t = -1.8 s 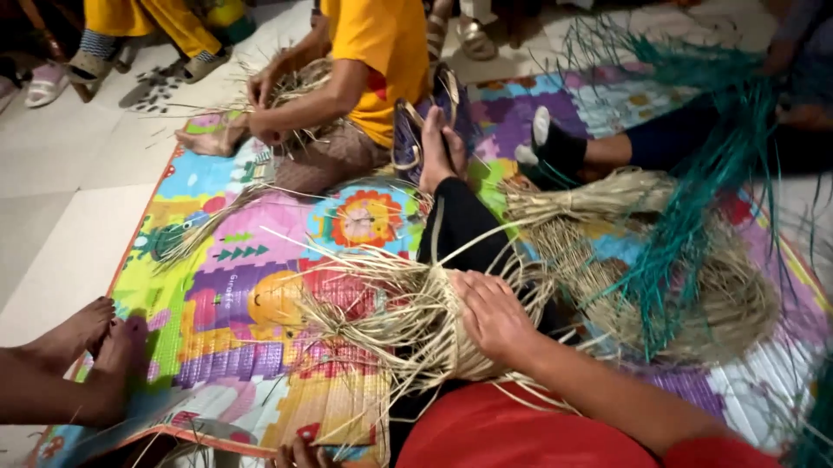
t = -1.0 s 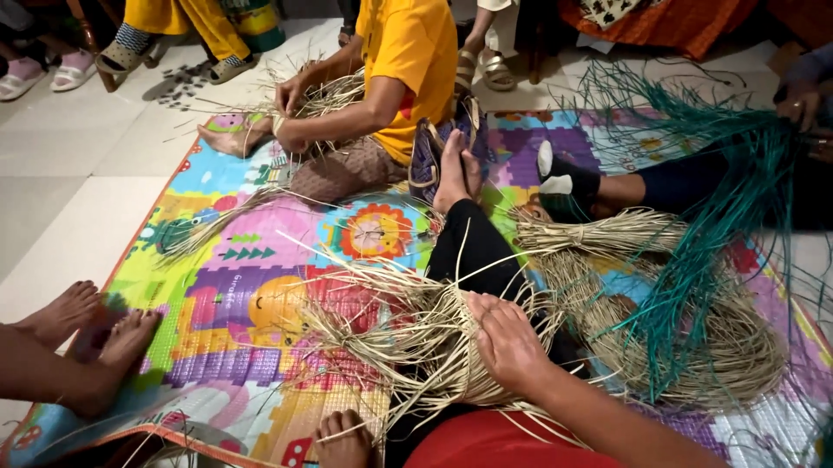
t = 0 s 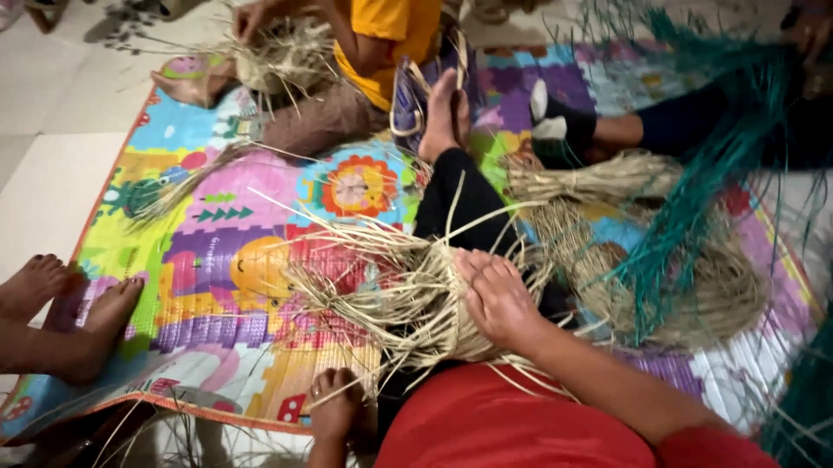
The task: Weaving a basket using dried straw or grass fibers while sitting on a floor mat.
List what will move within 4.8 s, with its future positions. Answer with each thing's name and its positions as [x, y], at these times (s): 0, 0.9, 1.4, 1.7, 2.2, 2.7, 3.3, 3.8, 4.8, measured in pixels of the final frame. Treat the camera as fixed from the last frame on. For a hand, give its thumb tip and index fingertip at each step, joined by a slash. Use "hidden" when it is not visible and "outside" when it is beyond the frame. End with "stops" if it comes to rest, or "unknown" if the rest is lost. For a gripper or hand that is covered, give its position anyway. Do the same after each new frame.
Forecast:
partly woven straw basket: [453, 299] [454, 299] [455, 298] [451, 296] [467, 308] [475, 299] [471, 302] [467, 293] [470, 286]
left hand: [356, 384]/[346, 373] [460, 337]/[423, 296] [476, 326]/[438, 292] [470, 309]/[434, 287] [458, 310]/[428, 296] [474, 347]/[442, 295] [466, 340]/[441, 295] [462, 344]/[434, 298] [444, 340]/[438, 336]
right hand: [469, 290]/[459, 254] [470, 295]/[461, 261] [470, 297]/[456, 264] [466, 298]/[453, 265] [495, 278]/[490, 262] [505, 292]/[503, 261] [524, 277]/[523, 255] [465, 330]/[456, 295] [471, 316]/[457, 278]

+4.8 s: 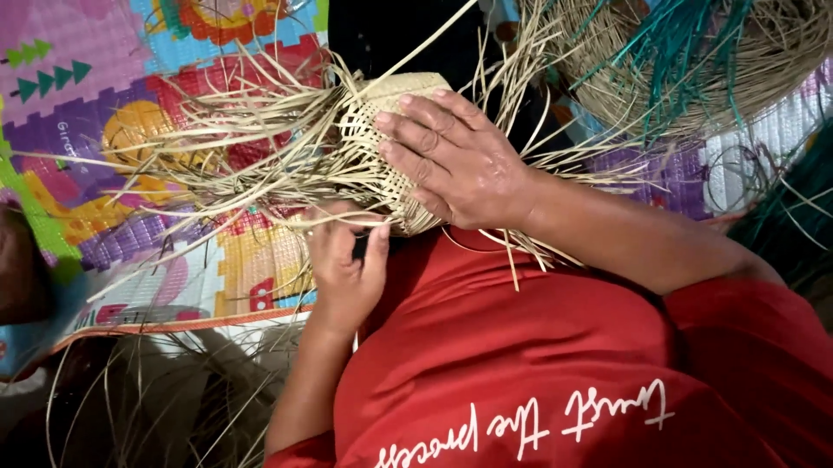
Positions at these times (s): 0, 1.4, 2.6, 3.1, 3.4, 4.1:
left hand: [385, 226]/[376, 224] [114, 254]/[74, 224] [391, 216]/[386, 216] [403, 216]/[394, 214] [406, 217]/[397, 217] [408, 213]/[405, 208]
right hand: [409, 197]/[375, 144] [405, 186]/[375, 140] [403, 180]/[376, 130] [410, 175]/[383, 142] [410, 219]/[397, 204] [396, 206]/[389, 198]

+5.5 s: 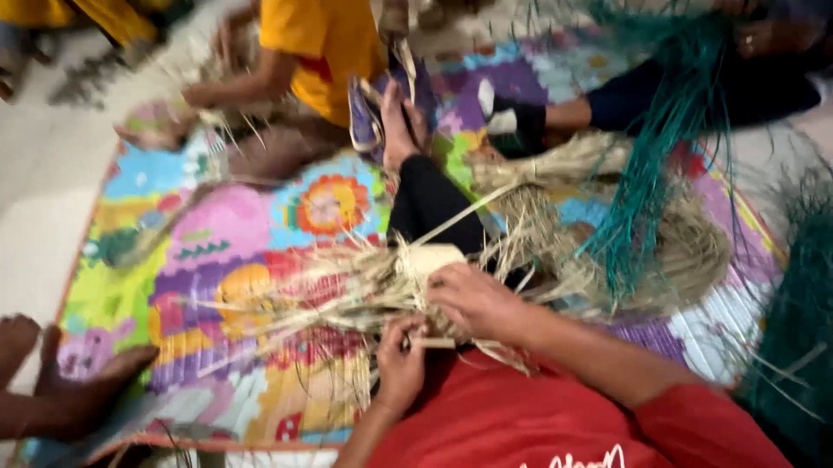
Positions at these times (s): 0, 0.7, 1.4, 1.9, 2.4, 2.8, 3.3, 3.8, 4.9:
right hand: [439, 303]/[431, 295] [427, 324]/[426, 321] [435, 319]/[433, 318] [427, 316]/[429, 316] [436, 312]/[428, 314] [441, 313]/[427, 319] [441, 315]/[442, 308] [463, 284]/[472, 285] [439, 307]/[441, 298]

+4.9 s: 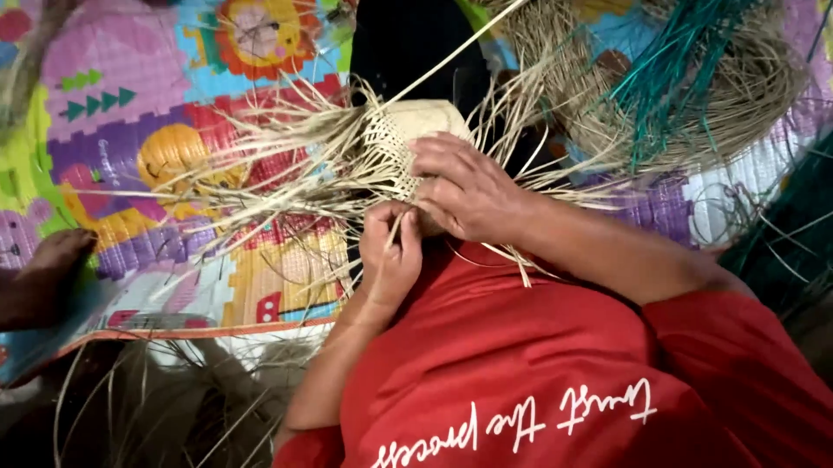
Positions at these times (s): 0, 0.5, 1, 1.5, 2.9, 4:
partly woven straw basket: [414, 156] [414, 157] [412, 160] [408, 163] [411, 170] [411, 173]
left hand: [409, 212]/[407, 211] [337, 265]/[335, 265] [402, 232]/[381, 212] [404, 216]/[394, 218] [404, 232]/[404, 221] [405, 233]/[404, 225]
right hand: [416, 206]/[418, 191] [417, 208]/[416, 192] [416, 208]/[415, 192] [409, 215]/[410, 199] [411, 221]/[412, 208] [411, 220]/[414, 210]

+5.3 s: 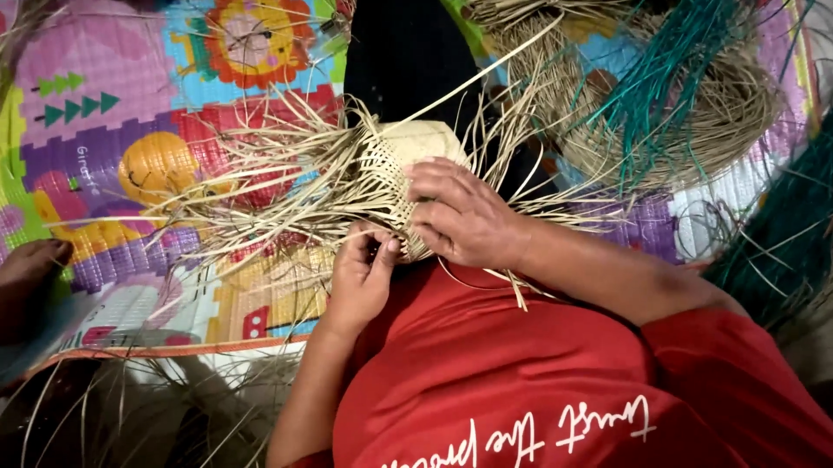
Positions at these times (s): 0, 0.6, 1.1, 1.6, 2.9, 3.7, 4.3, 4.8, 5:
partly woven straw basket: [411, 182] [412, 169] [407, 173] [400, 175] [419, 164] [408, 177] stops
left hand: [392, 240]/[390, 244] [387, 234]/[379, 226] [336, 240]/[337, 232] [160, 191]/[148, 182] [403, 232]/[400, 231] [398, 242]/[393, 238] [406, 241]/[401, 240] [407, 238]/[404, 238] [405, 238]/[400, 233]
right hand: [412, 231]/[414, 217] [412, 218]/[415, 204] [404, 216]/[412, 210] [405, 216]/[410, 209] [423, 218]/[421, 204] [409, 225]/[412, 212] [425, 228]/[411, 217] [412, 237]/[404, 232] [414, 234]/[406, 228]

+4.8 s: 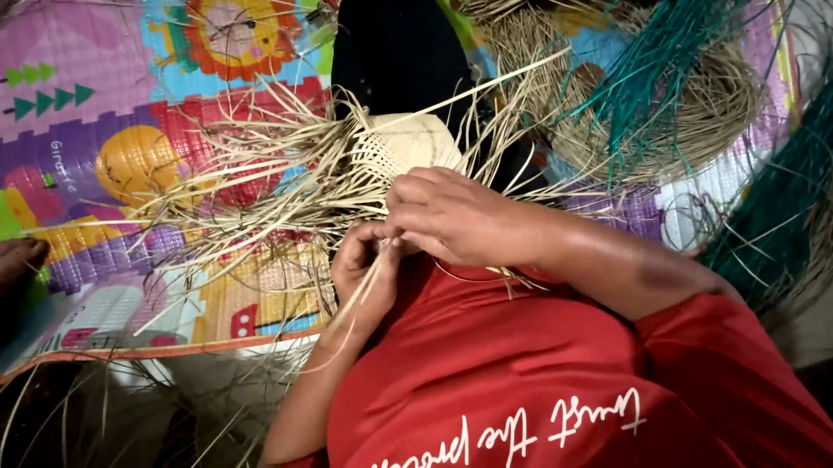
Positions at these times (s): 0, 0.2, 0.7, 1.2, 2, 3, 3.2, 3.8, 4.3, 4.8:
left hand: [398, 233]/[395, 234] [396, 234]/[391, 229] [405, 227]/[401, 237] [401, 229]/[394, 223] [399, 218]/[387, 212] [402, 225]/[394, 212] [393, 226]/[387, 216] [393, 227]/[385, 219] [397, 223]/[396, 223] [397, 227]/[398, 220]
right hand: [403, 233]/[394, 229] [406, 230]/[397, 223] [397, 213]/[389, 205] [404, 224]/[405, 217] [398, 213]/[395, 207] [394, 213]/[392, 210] [399, 214]/[398, 208] [395, 210]/[393, 207] [431, 238]/[424, 242] [428, 242]/[424, 242]

